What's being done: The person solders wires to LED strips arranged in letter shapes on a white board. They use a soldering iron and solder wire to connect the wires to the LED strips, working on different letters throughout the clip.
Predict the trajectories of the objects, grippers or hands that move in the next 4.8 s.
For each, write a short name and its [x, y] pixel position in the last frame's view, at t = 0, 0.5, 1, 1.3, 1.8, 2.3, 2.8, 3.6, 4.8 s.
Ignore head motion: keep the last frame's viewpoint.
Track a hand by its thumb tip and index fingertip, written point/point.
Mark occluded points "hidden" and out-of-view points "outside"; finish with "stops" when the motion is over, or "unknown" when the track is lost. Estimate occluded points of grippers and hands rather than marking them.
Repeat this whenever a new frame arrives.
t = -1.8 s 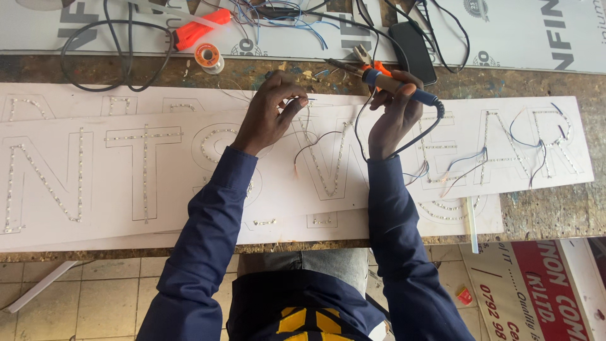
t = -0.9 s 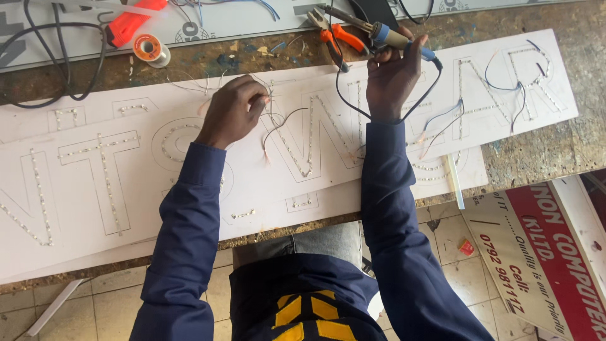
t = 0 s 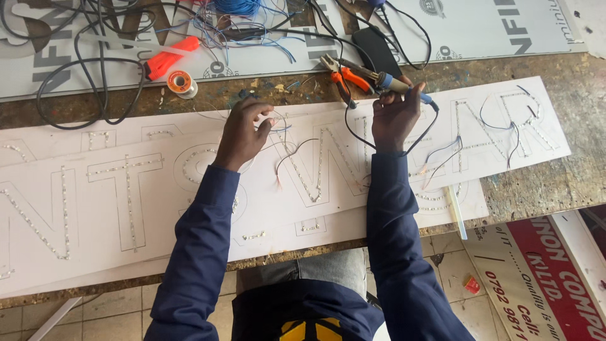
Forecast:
blue-handled soldering iron: [393, 84] [398, 83] [455, 48] [476, 59] [503, 76] [436, 124] [483, 115] [382, 125] [376, 143]
length of silver solder wire: hidden hidden hidden [248, 112] [241, 125] [293, 149] [292, 151] [240, 178] [246, 177]
short blue wire: [280, 129] [284, 123] hidden hidden hidden hidden hidden [251, 141] [251, 141]
left hand: [270, 121]/[273, 112] [277, 120]/[282, 112] [264, 101]/[275, 94] [238, 95]/[240, 83] [242, 107]/[247, 104] [311, 133]/[320, 135] [301, 135]/[305, 134] [306, 177]/[302, 181] [306, 181]/[302, 183]
right hand: [424, 85]/[403, 77] [428, 85]/[406, 78] [454, 36]/[439, 41] [506, 61]/[465, 52] [486, 59]/[491, 44] [413, 84]/[449, 109] [532, 79]/[502, 97] [401, 103]/[391, 111] [392, 119]/[382, 132]

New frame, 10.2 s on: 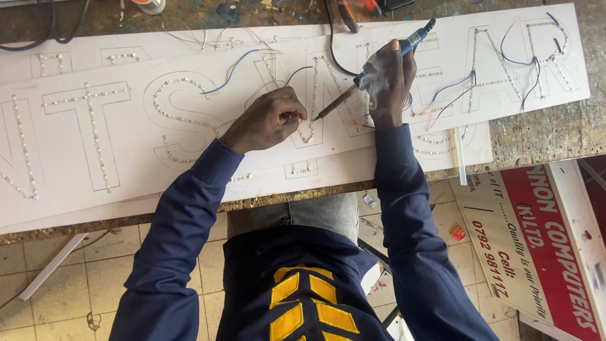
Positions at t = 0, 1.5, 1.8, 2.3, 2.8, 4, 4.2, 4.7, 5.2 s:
blue-handled soldering iron: [373, 72] [372, 73] [373, 73] [372, 74] [373, 73] [379, 70] [382, 69] [389, 69] [398, 66]
length of silver solder wire: [250, 102] [250, 100] [250, 100] [250, 101] [250, 100] [257, 94] [269, 65] [264, 72] [242, 94]
short black wire: [294, 73] [294, 73] [294, 73] [294, 73] [294, 73] [294, 73] [294, 73] [294, 73] [311, 73]
left hand: [296, 120]/[306, 123] [297, 121]/[305, 124] [298, 121]/[304, 124] [298, 121]/[303, 124] [300, 121]/[305, 124] [298, 118]/[311, 107] [286, 97]/[293, 95] [249, 66]/[248, 60] [300, 73]/[298, 76]
right hand: [396, 41]/[387, 54] [395, 40]/[381, 58] [396, 41]/[381, 59] [396, 41]/[382, 61] [396, 40]/[378, 60] [403, 40]/[386, 58] [407, 41]/[389, 58] [418, 43]/[395, 59] [429, 41]/[405, 57]

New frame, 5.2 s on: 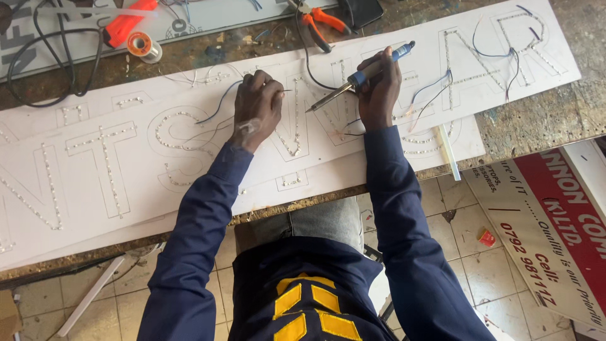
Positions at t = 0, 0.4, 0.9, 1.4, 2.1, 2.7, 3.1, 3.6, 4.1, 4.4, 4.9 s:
blue-handled soldering iron: [365, 74] [368, 76] [366, 74] [366, 73] [363, 75] [356, 84] [354, 85] [348, 87] [349, 87] stops
short black wire: [285, 91] [267, 114] [243, 145] [237, 140] [251, 169] [251, 169] [252, 167] [251, 166] [254, 170] stops
left hand: [280, 93]/[278, 96] [246, 44]/[252, 46] [286, 136]/[288, 136] [269, 146]/[290, 141] [297, 143]/[294, 145] [298, 147]/[297, 151] stops
right hand: [389, 48]/[370, 66] [394, 51]/[380, 60] [391, 49]/[377, 59] [390, 49]/[376, 59] [386, 49]/[371, 60] [374, 55]/[360, 75] [371, 55]/[361, 72] [363, 56]/[356, 73] [366, 56]/[358, 72] [369, 52]/[360, 69] [365, 52]/[357, 65]

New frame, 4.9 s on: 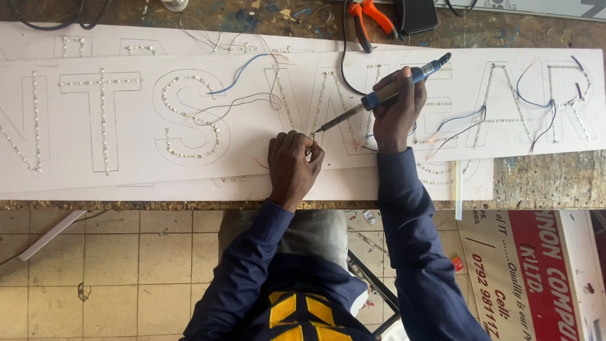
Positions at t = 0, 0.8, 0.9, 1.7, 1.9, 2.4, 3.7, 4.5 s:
right hand: [408, 69]/[394, 79] [406, 73]/[390, 82] [405, 72]/[390, 82] [406, 73]/[385, 90] [405, 73]/[387, 89] [405, 73]/[384, 90] [412, 74]/[389, 89] [413, 74]/[389, 90]

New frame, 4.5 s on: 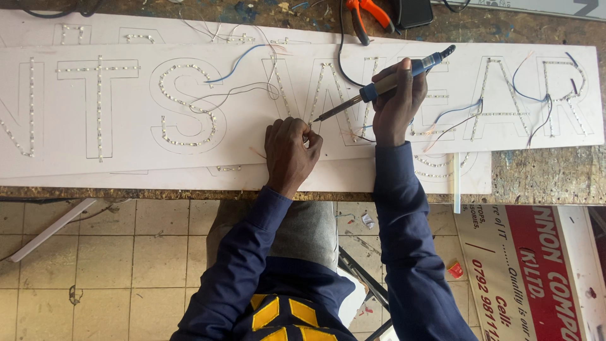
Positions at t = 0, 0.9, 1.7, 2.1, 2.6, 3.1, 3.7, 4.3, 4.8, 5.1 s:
blue-handled soldering iron: [379, 88] [380, 88] [386, 87] [391, 83] stops
short black wire: [260, 154] [261, 155] [292, 142] [308, 135] [286, 160] stops
short blue wire: [236, 62] [236, 62] [236, 62] [236, 62] [241, 63] [254, 45] [258, 64] [256, 78] [270, 66] [224, 95]
left hand: [307, 136]/[305, 141] [307, 137]/[306, 141] [308, 139]/[307, 143] [309, 141]/[306, 140] [214, 88]/[216, 81] [233, 80]/[234, 78] [265, 99]/[274, 90] [282, 119]/[289, 124] [293, 121]/[298, 122] [278, 112]/[280, 111]
right hand: [409, 61]/[386, 78] [411, 61]/[387, 79] [416, 62]/[398, 72] [422, 60]/[405, 69] [425, 59]/[410, 68] stops

